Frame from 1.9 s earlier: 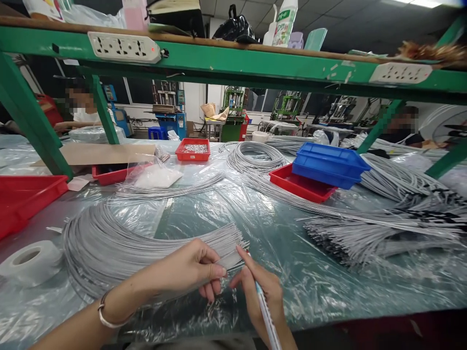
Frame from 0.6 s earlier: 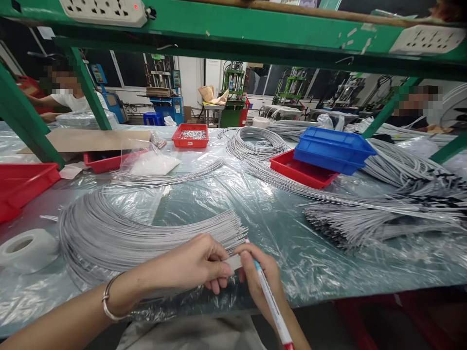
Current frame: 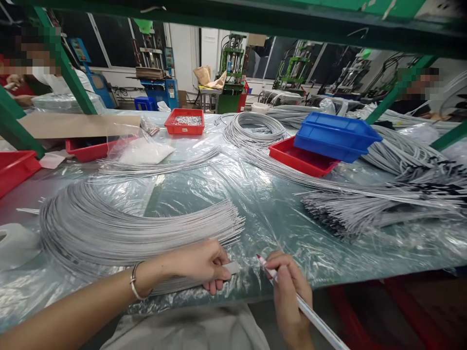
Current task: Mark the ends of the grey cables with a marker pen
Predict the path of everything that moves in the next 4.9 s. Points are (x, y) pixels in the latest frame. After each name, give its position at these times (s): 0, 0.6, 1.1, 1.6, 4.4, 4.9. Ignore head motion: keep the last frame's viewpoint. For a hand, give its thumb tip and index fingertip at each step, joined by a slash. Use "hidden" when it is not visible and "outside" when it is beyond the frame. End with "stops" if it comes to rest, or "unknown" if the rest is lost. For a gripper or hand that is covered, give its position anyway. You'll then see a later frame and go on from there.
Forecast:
white marker pen with red end: (305, 307) (280, 305) (282, 308) (287, 311) hidden hidden
small bunch of grey cables: (164, 286) (168, 281) (167, 283) (166, 284) (149, 168) hidden
left hand: (239, 278)/(220, 282) (238, 278)/(222, 285) (239, 278)/(221, 284) (233, 276)/(221, 283) (182, 176)/(180, 178) (178, 209)/(172, 216)
right hand: (276, 265)/(261, 265) (250, 264)/(246, 279) (252, 265)/(248, 283) (253, 267)/(254, 293) unknown

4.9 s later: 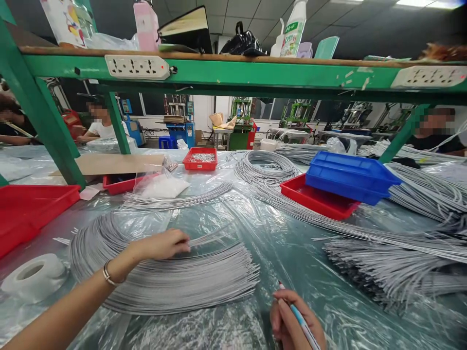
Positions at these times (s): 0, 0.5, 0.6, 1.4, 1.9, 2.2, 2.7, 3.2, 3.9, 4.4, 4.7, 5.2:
white marker pen with red end: hidden hidden (266, 318) (322, 320) outside (290, 347) outside outside outside (287, 347) (286, 342) (287, 337)
small bunch of grey cables: (139, 257) (135, 259) (143, 278) (144, 312) (142, 317) (142, 318) (142, 318) (144, 323) (141, 324) (144, 328) (147, 335) (148, 335)
left hand: (191, 249)/(183, 256) (192, 245)/(185, 260) (193, 265)/(186, 281) (231, 319)/(219, 343) (237, 307)/(228, 334) (236, 306)/(223, 333) (239, 292)/(225, 318) (236, 346)/outside (230, 325)/(221, 340) (235, 328)/(228, 332) (235, 324)/(224, 328) (235, 319)/(229, 325)

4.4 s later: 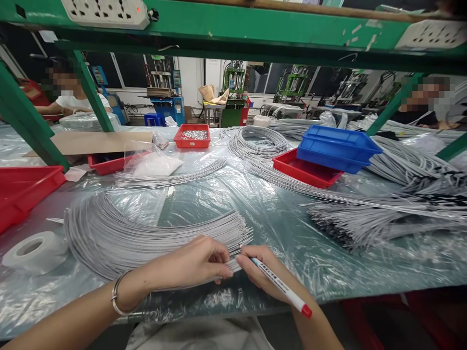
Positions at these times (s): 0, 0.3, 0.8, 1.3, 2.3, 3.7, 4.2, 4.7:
white marker pen with red end: (276, 281) (275, 278) (276, 275) (274, 272) (271, 264) (260, 269) (252, 279) (262, 284)
small bunch of grey cables: (155, 281) (158, 286) (159, 286) (159, 280) (161, 282) (162, 270) (164, 271) (165, 275)
left hand: (234, 273)/(227, 277) (233, 271)/(224, 275) (234, 267)/(228, 272) (233, 265)/(224, 265) (235, 261)/(225, 274) (235, 241)/(222, 256) (238, 245)/(231, 255) (238, 252)/(229, 263)
right hand: (234, 253)/(253, 272) (233, 253)/(254, 270) (233, 253)/(254, 267) (232, 249)/(253, 262) (228, 246)/(250, 254) (241, 235)/(229, 214) (239, 240)/(227, 219) (241, 245)/(228, 225)

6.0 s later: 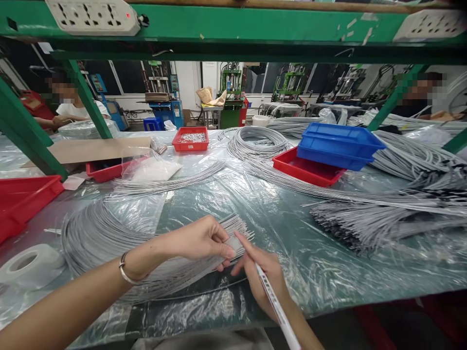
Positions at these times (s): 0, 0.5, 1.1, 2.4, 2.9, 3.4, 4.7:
white marker pen with red end: (273, 299) (334, 319) (309, 328) (309, 332) (312, 336) (310, 332) (302, 331)
small bunch of grey cables: (166, 282) (188, 283) (206, 281) (201, 282) (201, 281) (203, 279) (204, 283)
left hand: (240, 258)/(228, 273) (254, 283)/(239, 287) (256, 297)/(247, 301) (253, 295)/(242, 302) (255, 296)/(242, 300) (254, 295)/(243, 300) (257, 297)/(247, 303)
right hand: (246, 252)/(233, 229) (296, 270)/(275, 246) (274, 279)/(271, 298) (273, 283)/(275, 309) (274, 285)/(279, 315) (274, 283)/(271, 302) (269, 280)/(269, 305)

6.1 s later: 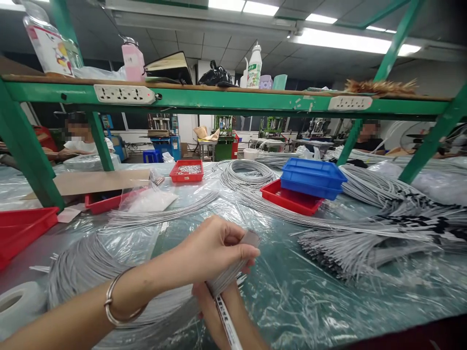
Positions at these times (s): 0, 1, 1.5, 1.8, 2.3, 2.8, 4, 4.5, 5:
white marker pen with red end: hidden (262, 270) (276, 274) (284, 277) (297, 280) (293, 281) (258, 297) (256, 319) (246, 326)
small bunch of grey cables: (171, 313) (135, 238) (159, 206) (161, 213) (165, 213) (165, 213) hidden hidden hidden
small bunch of grey cables: hidden hidden hidden hidden hidden (133, 283) (143, 310) (145, 317) (143, 317)
left hand: (260, 251)/(249, 261) (172, 219)/(176, 222) (189, 202)/(188, 198) (191, 206)/(189, 202) (182, 293)/(185, 265) (176, 271)/(172, 274) (186, 309)/(178, 330) (211, 290)/(207, 315) (217, 288)/(210, 317)

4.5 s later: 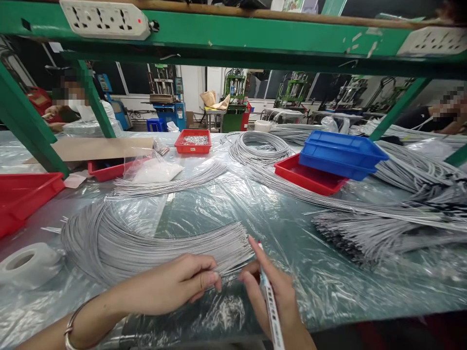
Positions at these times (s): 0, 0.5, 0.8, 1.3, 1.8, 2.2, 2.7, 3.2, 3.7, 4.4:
white marker pen with red end: (271, 305) (259, 309) (269, 311) (271, 308) (270, 304) (267, 306) (257, 301) (272, 293) (281, 309) (310, 328)
small bunch of grey cables: (150, 292) (148, 292) (147, 300) (149, 298) (150, 297) (158, 303) (163, 289) (165, 289) (164, 294) (170, 297)
left hand: (221, 271)/(215, 292) (228, 269)/(219, 294) (233, 284)/(218, 315) (234, 278)/(225, 291) (235, 283)/(228, 286) (234, 286)/(227, 303) (247, 266)/(237, 279) (239, 274)/(229, 290) (244, 278)/(232, 296) (246, 289)/(237, 300)
right hand: (248, 269)/(252, 236) (237, 285)/(241, 248) (232, 276)/(237, 306) (232, 273)/(241, 300) (230, 272)/(240, 299) (231, 268)/(234, 290) (242, 265)/(244, 240) (236, 264)/(240, 281) (250, 266)/(250, 274) (292, 291)/(280, 261)

